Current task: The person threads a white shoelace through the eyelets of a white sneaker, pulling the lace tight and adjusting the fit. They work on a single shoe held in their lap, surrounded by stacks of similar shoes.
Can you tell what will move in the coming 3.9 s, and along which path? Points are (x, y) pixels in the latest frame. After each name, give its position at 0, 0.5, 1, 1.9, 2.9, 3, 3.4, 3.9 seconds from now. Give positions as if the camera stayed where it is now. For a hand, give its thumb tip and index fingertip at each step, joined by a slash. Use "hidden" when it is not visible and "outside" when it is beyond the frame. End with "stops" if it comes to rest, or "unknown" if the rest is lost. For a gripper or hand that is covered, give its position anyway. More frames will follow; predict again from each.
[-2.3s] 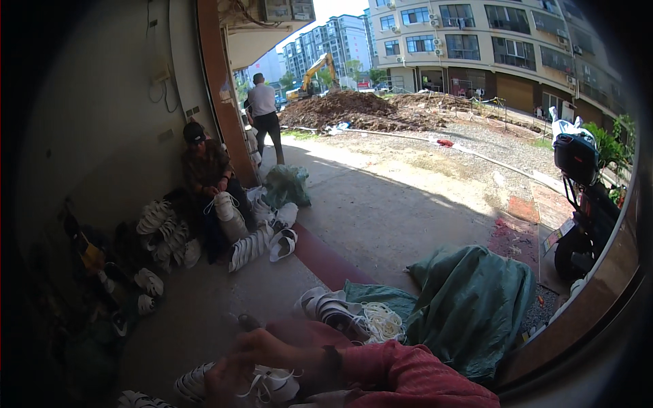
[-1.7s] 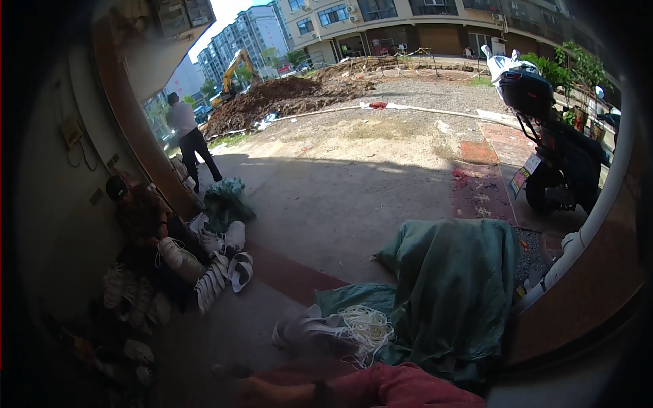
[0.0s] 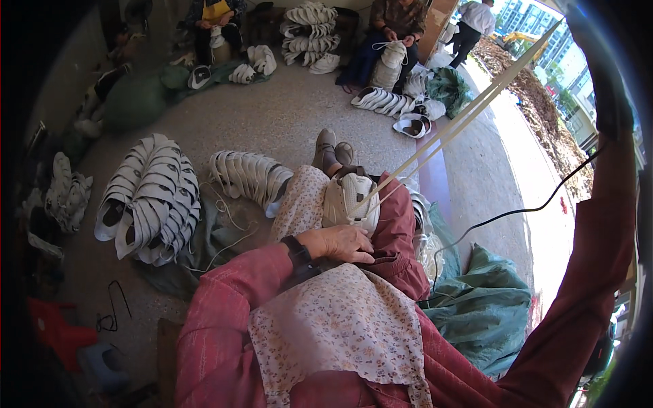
white shoelace: hidden (453, 135) (464, 137) (431, 114) (425, 105) (415, 102) (424, 98) (470, 112)
left hand: (369, 264)/(371, 255) (344, 221)/(346, 214) (352, 222)/(352, 216) (347, 222)/(353, 218) (350, 209)/(352, 204) (345, 211)/(349, 204) (364, 251)/(372, 242) (364, 262)/(369, 256)

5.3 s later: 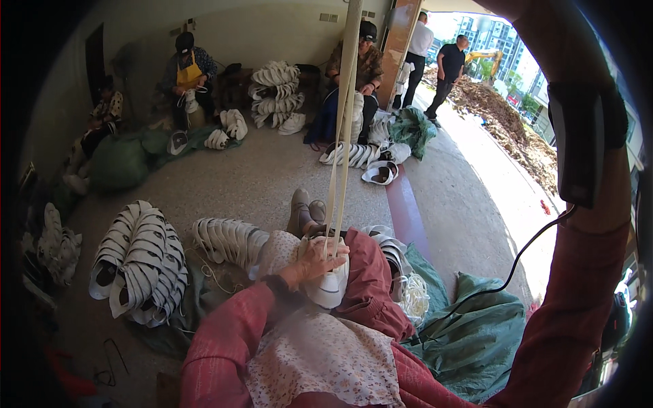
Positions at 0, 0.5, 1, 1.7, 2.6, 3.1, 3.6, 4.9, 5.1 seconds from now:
white shoelace: (342, 143) (356, 160) (407, 193) (324, 280) (347, 278) (346, 273) (344, 274) (327, 265) (325, 265)
left hand: (342, 262)/(348, 252) (320, 242)/(342, 236) (322, 228)/(323, 249) (235, 283)/(229, 287) (334, 268)/(337, 263) (335, 270)/(337, 265) (335, 270)/(337, 265) (317, 275)/(318, 262) (316, 272)/(310, 262)

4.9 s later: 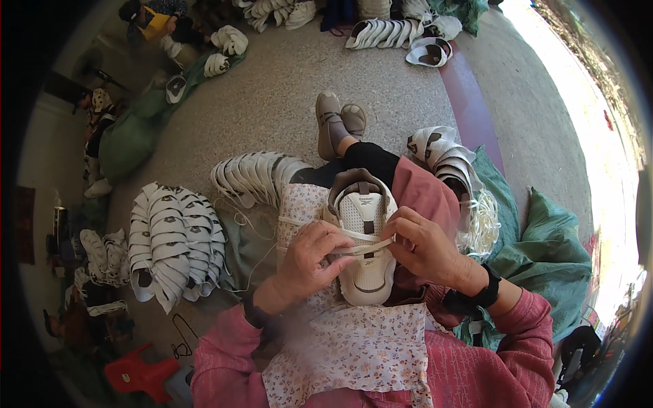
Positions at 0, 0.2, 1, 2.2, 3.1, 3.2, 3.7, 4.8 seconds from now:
white shoelace: (361, 245) (359, 243) (347, 243) (342, 242) (349, 250) (340, 246) (355, 254) (360, 249)
left hand: (348, 259)/(347, 243) (346, 254)/(336, 241) (320, 245)/(308, 250) (318, 258)/(332, 257) (159, 271)/(163, 266) (177, 249)/(185, 248) (342, 251)/(340, 248) (344, 259)/(342, 235)
right hand: (393, 250)/(387, 237) (390, 244)/(387, 235) (376, 227)/(377, 222) (371, 250)/(373, 238) (476, 207)/(476, 207) (408, 234)/(407, 233) (368, 254)/(374, 248) (366, 233)/(372, 195)

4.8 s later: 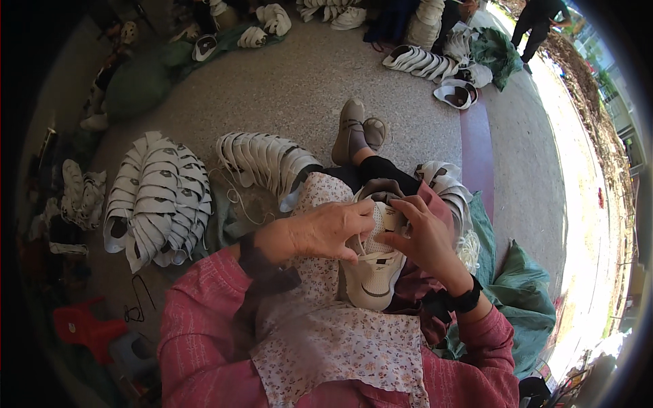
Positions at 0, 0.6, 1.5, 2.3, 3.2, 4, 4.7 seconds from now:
white shoelace: (372, 253) (382, 256) (408, 246) (433, 233) (389, 247) (394, 258) (408, 271)
left hand: (354, 260)/(359, 235) (366, 264)/(369, 247) (377, 266)/(374, 255) (398, 273)/(419, 259) (246, 216)/(245, 201) (398, 240)/(388, 242) (391, 252)/(378, 248)
right hand: (382, 239)/(394, 207) (388, 236)/(390, 212) (491, 182)/(482, 188) (566, 211)/(560, 199) (511, 214)/(505, 212) (414, 261)/(409, 273) (443, 315)/(441, 308)

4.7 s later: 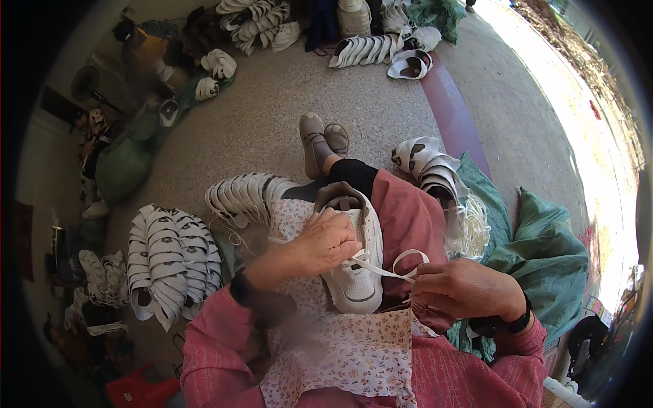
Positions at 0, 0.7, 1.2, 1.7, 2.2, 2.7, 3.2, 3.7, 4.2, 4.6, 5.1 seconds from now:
white shoelace: (377, 267) (351, 294) (357, 299) (351, 259) (356, 249) (365, 252) (367, 254) (368, 248) (337, 242) (328, 245) (355, 253)
left hand: (360, 253)/(348, 252) (332, 298)/(329, 302) (380, 257)/(359, 263) (152, 259)/(167, 279) (326, 233)/(325, 222) (358, 248)/(358, 237) (357, 248)/(357, 238) (354, 251)/(358, 238) (269, 212)/(263, 213) (245, 218)/(238, 199) (347, 249)/(340, 237)
right hand: (424, 303)/(421, 297) (420, 326)/(414, 320) (399, 362)/(386, 356) (484, 235)/(480, 241) (416, 219)/(414, 214) (385, 245)/(383, 247) (376, 243)/(374, 240) (376, 246)/(373, 226) (374, 246)/(372, 226) (369, 239)/(363, 221) (377, 243)/(382, 253)

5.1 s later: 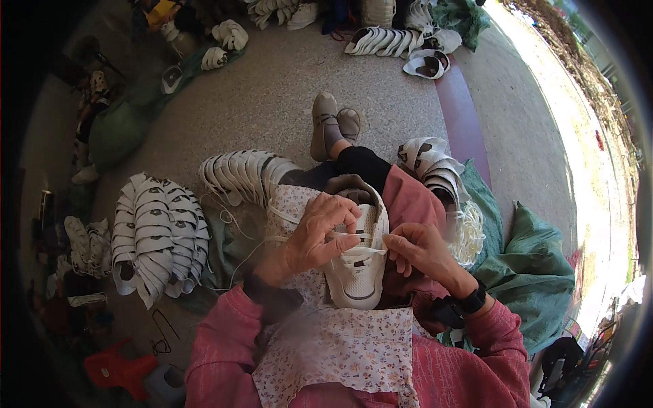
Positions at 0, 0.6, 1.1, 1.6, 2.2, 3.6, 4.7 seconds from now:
white shoelace: (362, 249) (366, 247) (340, 232) (330, 241) (349, 249) (339, 252) (339, 254)
left hand: (357, 244)/(348, 230) (354, 237)/(338, 242) (306, 180)/(317, 187) (294, 255)/(318, 259) (180, 266)/(183, 261) (333, 251)/(328, 252) (338, 256)/(324, 240)
right hand: (386, 240)/(389, 251) (398, 243)/(390, 247) (358, 228)/(366, 222) (355, 221)/(362, 214) (505, 255)/(497, 271) (350, 255)/(354, 250) (347, 247)/(339, 243)

